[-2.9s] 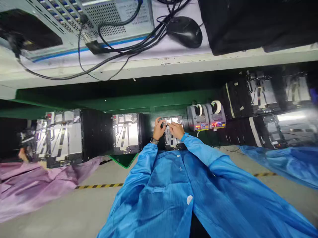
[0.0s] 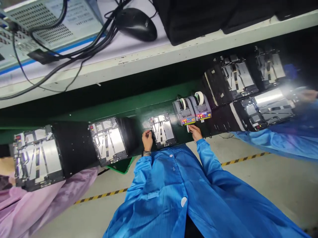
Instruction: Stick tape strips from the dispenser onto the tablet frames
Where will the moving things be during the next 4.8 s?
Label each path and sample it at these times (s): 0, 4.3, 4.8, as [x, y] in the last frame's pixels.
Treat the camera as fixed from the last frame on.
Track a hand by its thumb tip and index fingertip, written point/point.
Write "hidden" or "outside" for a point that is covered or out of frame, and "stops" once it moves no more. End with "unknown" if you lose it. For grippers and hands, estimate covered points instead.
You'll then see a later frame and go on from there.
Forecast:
left hand: [151, 131]/[150, 131] [154, 127]/[153, 127] [156, 126]/[153, 127]

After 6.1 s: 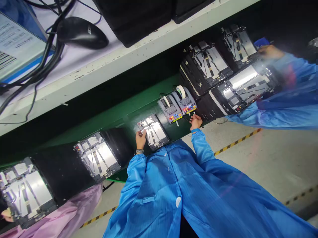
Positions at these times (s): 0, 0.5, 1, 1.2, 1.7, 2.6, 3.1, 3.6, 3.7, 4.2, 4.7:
white tape strip: [190, 114] [188, 119] [146, 107] [145, 106] [147, 112] [148, 110] [147, 106] [144, 113] [141, 120] [138, 123] [137, 124]
left hand: [145, 130]/[142, 131] [158, 120]/[151, 114] [154, 120]/[152, 114] [154, 119]/[152, 114] [154, 120]/[152, 115] [155, 119]/[152, 115] [156, 119]/[152, 115] [139, 126]/[137, 122] [139, 129]/[137, 126] [144, 128]/[140, 126] [143, 128]/[140, 126]
right hand: [193, 113]/[194, 115] [189, 120]/[193, 119] [155, 116]/[149, 107] [155, 117]/[147, 107] [158, 118]/[149, 112] [156, 120]/[149, 110] [156, 120]/[150, 107] [151, 123]/[146, 114] [148, 127]/[143, 119] [145, 124]/[137, 122] [144, 126]/[139, 123]

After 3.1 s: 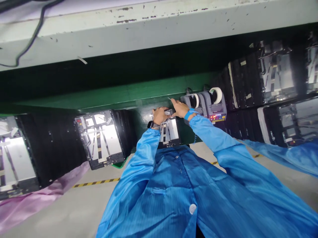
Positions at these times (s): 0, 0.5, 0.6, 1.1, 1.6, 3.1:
white tape strip: [169, 99] [164, 106] [158, 112] [153, 114] [153, 115] [156, 117]
left hand: [172, 115]/[169, 110] [152, 118]/[152, 113] [151, 121]/[149, 117] [156, 121]/[153, 117] [156, 120]/[153, 118] [156, 121]/[157, 117]
right hand: [173, 117]/[171, 101] [167, 119]/[165, 106] [163, 122]/[160, 111] [159, 118]/[152, 112] [159, 120]/[154, 114] [162, 126]/[158, 122]

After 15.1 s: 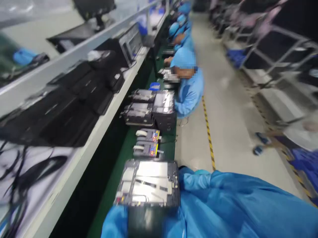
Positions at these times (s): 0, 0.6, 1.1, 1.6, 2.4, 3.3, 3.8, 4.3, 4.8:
stack of tablet frames: hidden [154, 185] [154, 178] stops
white tape strip: [160, 151] [160, 149] [159, 151] [142, 157] [127, 203] [128, 199] [131, 185] [132, 184] [133, 180]

